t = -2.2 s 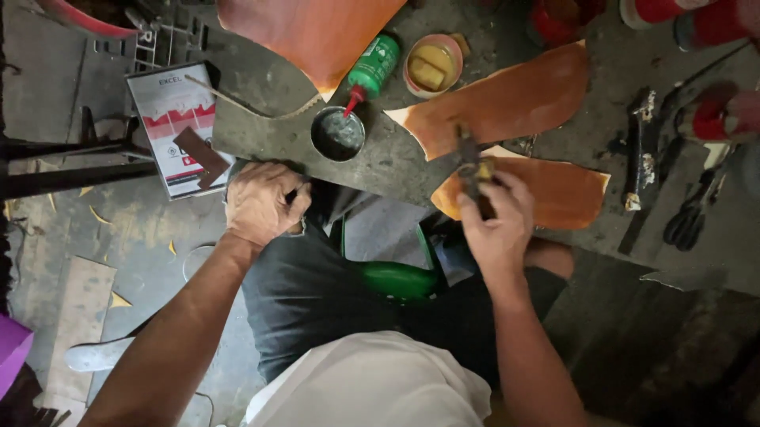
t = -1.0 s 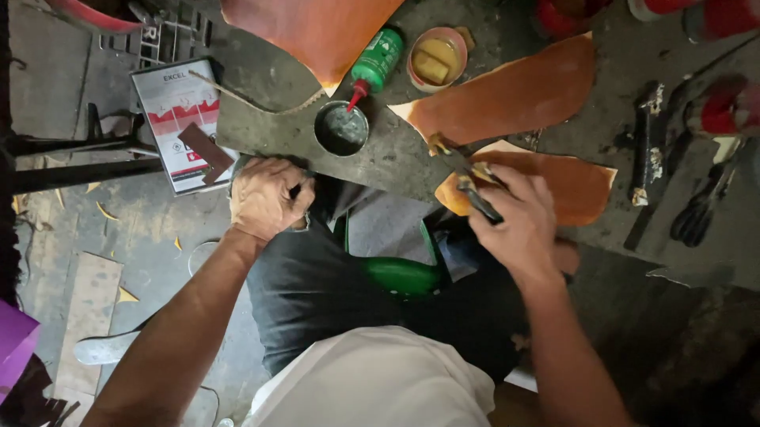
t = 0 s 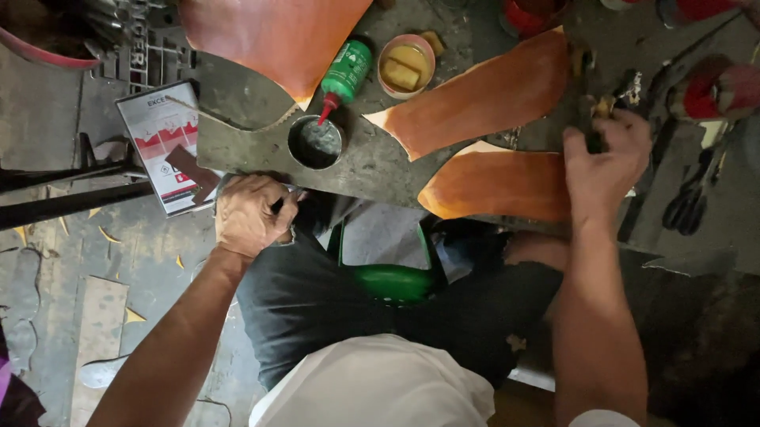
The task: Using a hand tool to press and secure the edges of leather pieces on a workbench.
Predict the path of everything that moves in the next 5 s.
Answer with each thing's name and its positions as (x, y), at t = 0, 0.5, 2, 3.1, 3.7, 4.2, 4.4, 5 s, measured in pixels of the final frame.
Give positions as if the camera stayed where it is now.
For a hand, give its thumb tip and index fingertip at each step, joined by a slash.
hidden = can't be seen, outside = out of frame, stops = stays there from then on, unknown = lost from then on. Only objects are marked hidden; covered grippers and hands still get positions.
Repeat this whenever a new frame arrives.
black-handled pliers gripping a small sponge: (594, 107) (442, 162) (599, 145) hidden (610, 71) (492, 219) (472, 229) (471, 229)
right hand: (575, 130)/(588, 120) (433, 191)/(447, 183) (578, 166)/(592, 165) (591, 20)/outside (623, 70)/(618, 78) (486, 242)/(500, 233) (469, 248)/(481, 238) (466, 250)/(480, 238)

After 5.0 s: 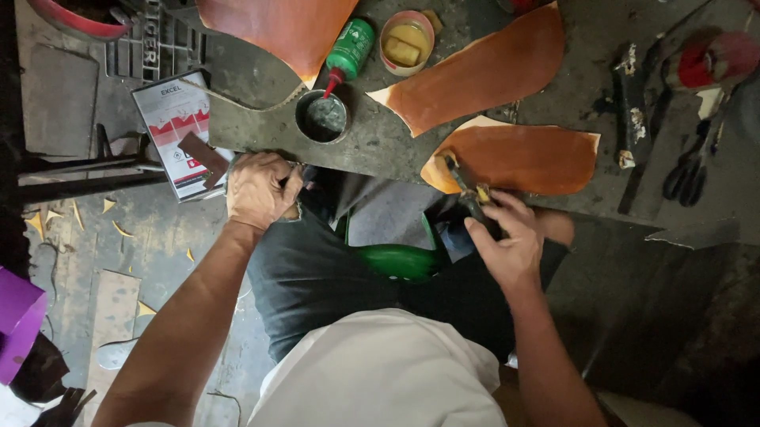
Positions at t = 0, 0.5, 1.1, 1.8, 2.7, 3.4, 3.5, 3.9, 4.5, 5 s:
black-handled pliers gripping a small sponge: (473, 196) (489, 173) (547, 173) (588, 207) (523, 194) (507, 210) (473, 210) (473, 209) (558, 216) (457, 207)
right hand: (468, 216)/(482, 204) (482, 194)/(498, 185) (536, 193)/(552, 190) (575, 223)/(588, 226) (507, 218)/(524, 215) (488, 233)/(506, 232) (459, 235)/(477, 230) (462, 231)/(477, 229) (529, 237)/(550, 239) (447, 231)/(461, 226)

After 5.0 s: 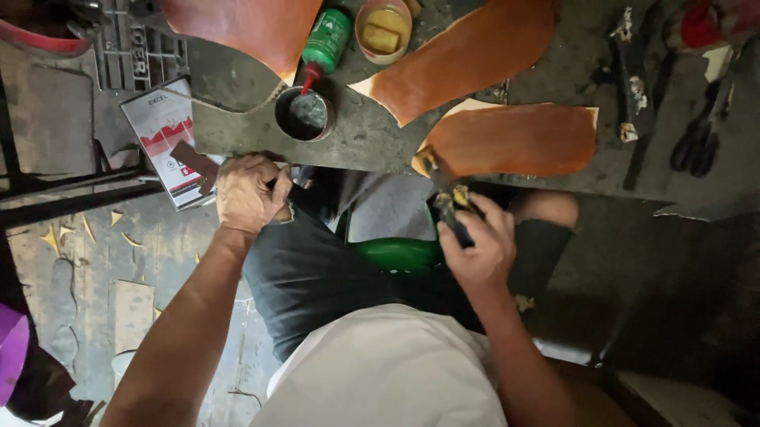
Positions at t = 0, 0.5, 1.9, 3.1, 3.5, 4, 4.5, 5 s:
black-handled pliers gripping a small sponge: (449, 197) (463, 174) (550, 206) (624, 165) (611, 185) (615, 167) (607, 202) (585, 216)
right hand: (441, 222)/(455, 216) (455, 199)/(470, 194) (531, 229)/(547, 229) (602, 192)/(622, 182) (602, 212)/(616, 202) (606, 197)/(619, 189) (599, 230)/(614, 220) (568, 234)/(584, 234)

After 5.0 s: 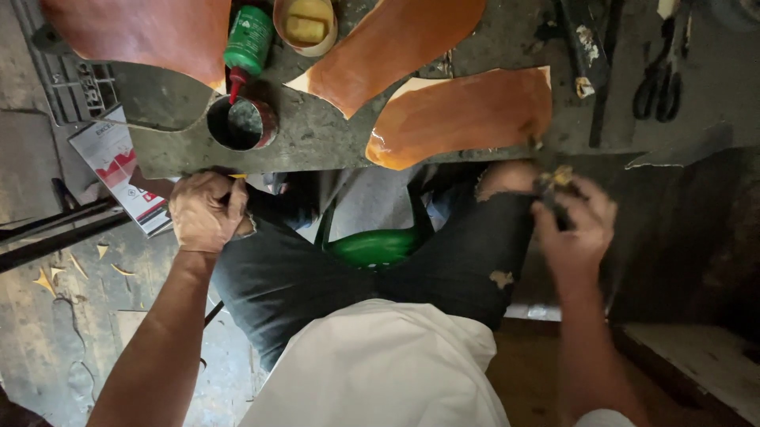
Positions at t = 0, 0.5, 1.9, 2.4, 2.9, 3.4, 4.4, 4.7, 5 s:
black-handled pliers gripping a small sponge: (551, 181) (567, 156) (526, 142) (473, 149) (534, 120) (444, 136) (534, 135) (530, 141) (431, 173)
right hand: (537, 202)/(551, 200) (547, 180)/(565, 181) (504, 167)/(524, 168) (463, 171)/(478, 168) (509, 146)/(528, 145) (433, 164)/(450, 157) (517, 161)/(537, 158) (510, 168)/(526, 169) (421, 203)/(436, 198)

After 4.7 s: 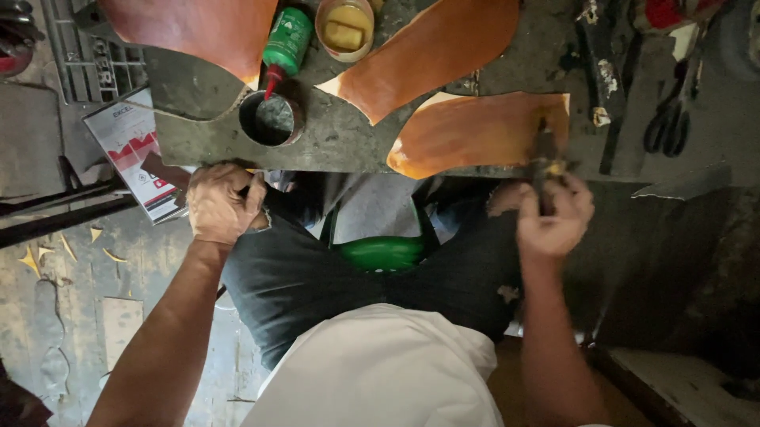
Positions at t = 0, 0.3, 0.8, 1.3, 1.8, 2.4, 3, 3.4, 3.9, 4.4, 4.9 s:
black-handled pliers gripping a small sponge: (546, 164) (451, 186) (440, 192) (578, 181) (563, 192) (487, 201) (440, 204) (569, 188) (492, 185) (417, 203) (447, 208)
right hand: (525, 188)/(541, 189) (439, 214)/(455, 210) (433, 218)/(445, 213) (554, 201)/(571, 203) (545, 213)/(560, 215) (472, 225)/(488, 222) (434, 232)/(446, 227) (543, 207)/(560, 210) (475, 208)/(492, 206) (413, 229)/(425, 222) (440, 237)/(452, 232)

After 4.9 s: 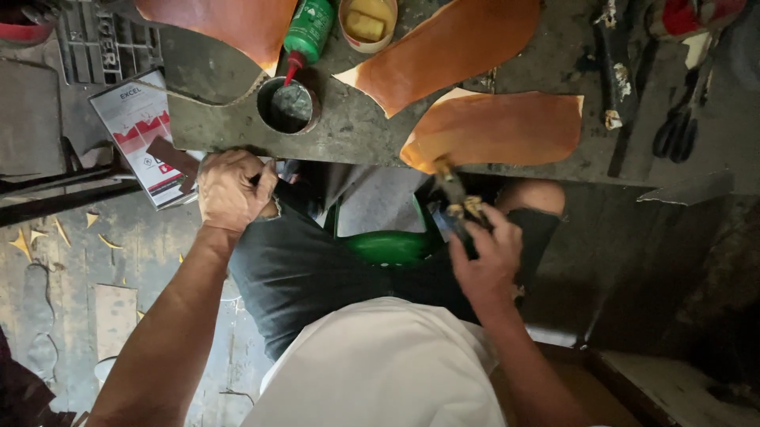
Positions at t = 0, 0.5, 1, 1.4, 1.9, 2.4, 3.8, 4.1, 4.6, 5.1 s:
black-handled pliers gripping a small sponge: (460, 203) (449, 199) (461, 180) (569, 157) (508, 155) (428, 183) (436, 181) (508, 159) (598, 155) (521, 172)
right hand: (451, 232)/(464, 227) (444, 223)/(454, 219) (452, 207)/(468, 200) (547, 177)/(565, 179) (494, 176)/(511, 174) (427, 208)/(436, 201) (433, 205)/(446, 198) (497, 183)/(513, 181) (577, 177)/(594, 172) (505, 199)/(520, 198)

